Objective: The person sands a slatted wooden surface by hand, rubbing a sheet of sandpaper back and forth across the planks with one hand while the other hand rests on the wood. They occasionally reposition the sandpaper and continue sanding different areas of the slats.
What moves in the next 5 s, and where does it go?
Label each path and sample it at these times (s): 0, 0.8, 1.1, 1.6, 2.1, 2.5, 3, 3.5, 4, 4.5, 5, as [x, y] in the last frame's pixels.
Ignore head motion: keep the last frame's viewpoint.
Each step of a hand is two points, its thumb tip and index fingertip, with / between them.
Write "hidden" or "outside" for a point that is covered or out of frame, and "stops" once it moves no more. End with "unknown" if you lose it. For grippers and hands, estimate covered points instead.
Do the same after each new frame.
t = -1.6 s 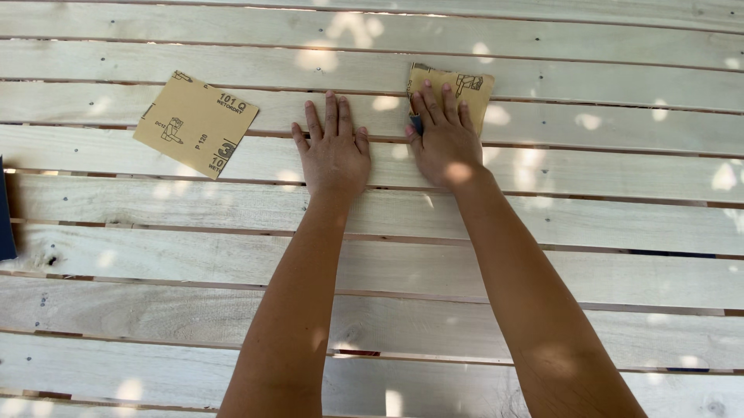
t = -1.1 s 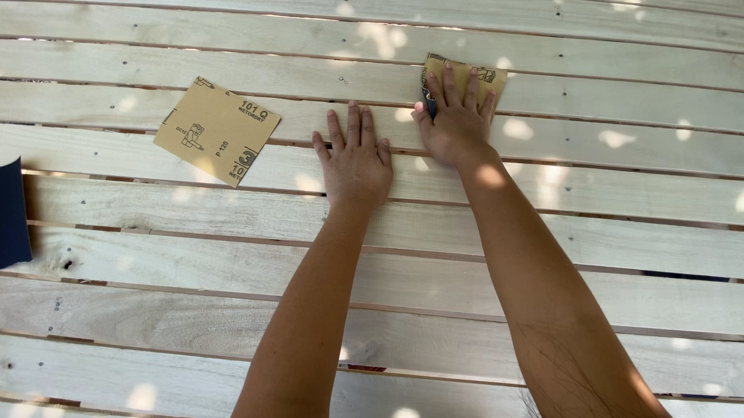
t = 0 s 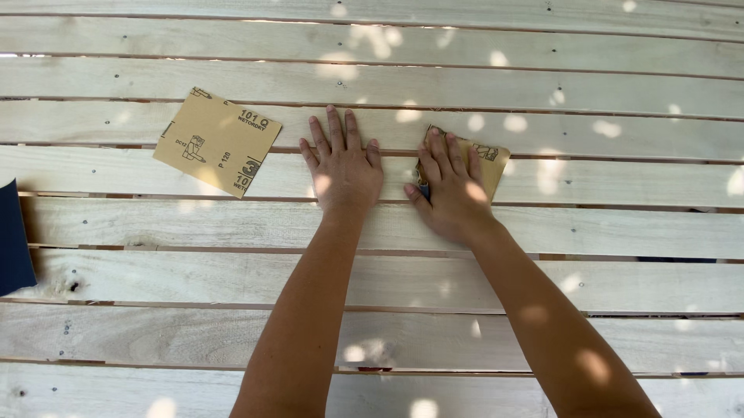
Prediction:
folded tan sandpaper with dark abrasive side: [463, 166] [466, 100] [470, 169] [474, 184] [471, 114] [476, 143] [474, 174] [473, 177] [469, 148] [464, 147] [469, 154]
right hand: [408, 185]/[424, 142] [410, 101]/[428, 67] [415, 180]/[435, 141] [430, 176]/[452, 134] [421, 94]/[443, 57] [424, 137]/[433, 105] [430, 167]/[438, 143] [432, 181]/[453, 168] [421, 145]/[443, 109] [415, 152]/[436, 114] [422, 160]/[441, 123]

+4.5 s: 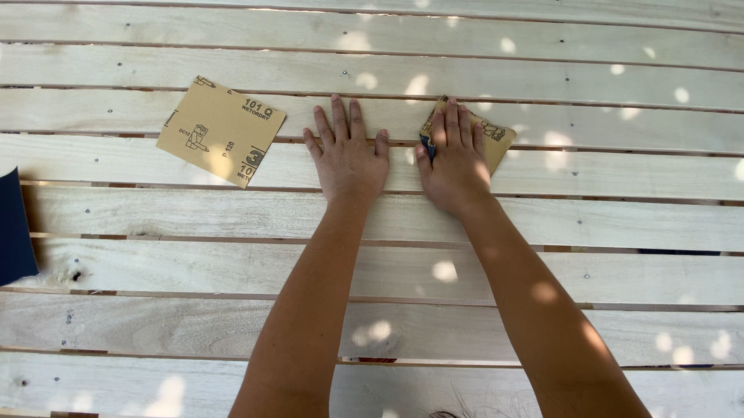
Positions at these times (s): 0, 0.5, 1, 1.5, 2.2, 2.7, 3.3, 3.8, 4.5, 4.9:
folded tan sandpaper with dark abrasive side: [467, 139] [472, 146] [468, 128] [473, 132] [471, 140] [473, 131] [470, 129] [472, 141] [503, 165] [485, 157]
right hand: [418, 145]/[440, 107] [425, 152]/[445, 115] [418, 122]/[444, 87] [425, 127]/[449, 92] [426, 144]/[446, 107] [426, 129]/[444, 95] [422, 128]/[442, 94] [423, 141]/[444, 103] [453, 148]/[466, 118] [441, 135]/[459, 102]

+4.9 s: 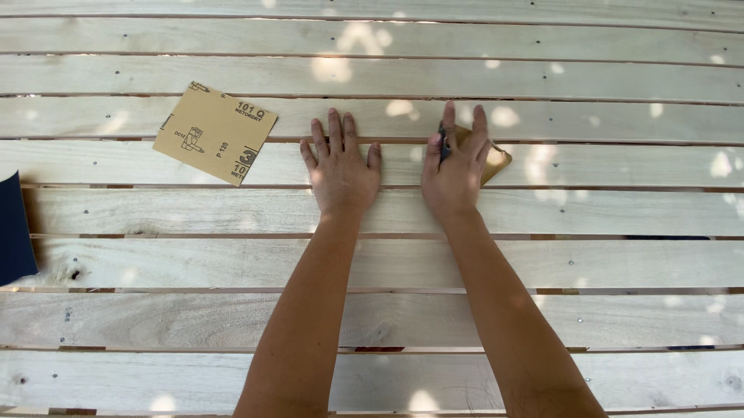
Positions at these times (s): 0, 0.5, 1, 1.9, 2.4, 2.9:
folded tan sandpaper with dark abrasive side: [472, 156] [463, 144] [456, 119] [450, 135] [452, 145] [447, 163]
right hand: [429, 136]/[446, 104] [412, 150]/[430, 116] [406, 123]/[428, 88] [403, 147]/[414, 112] [403, 156]/[422, 119] [399, 177]/[415, 137]

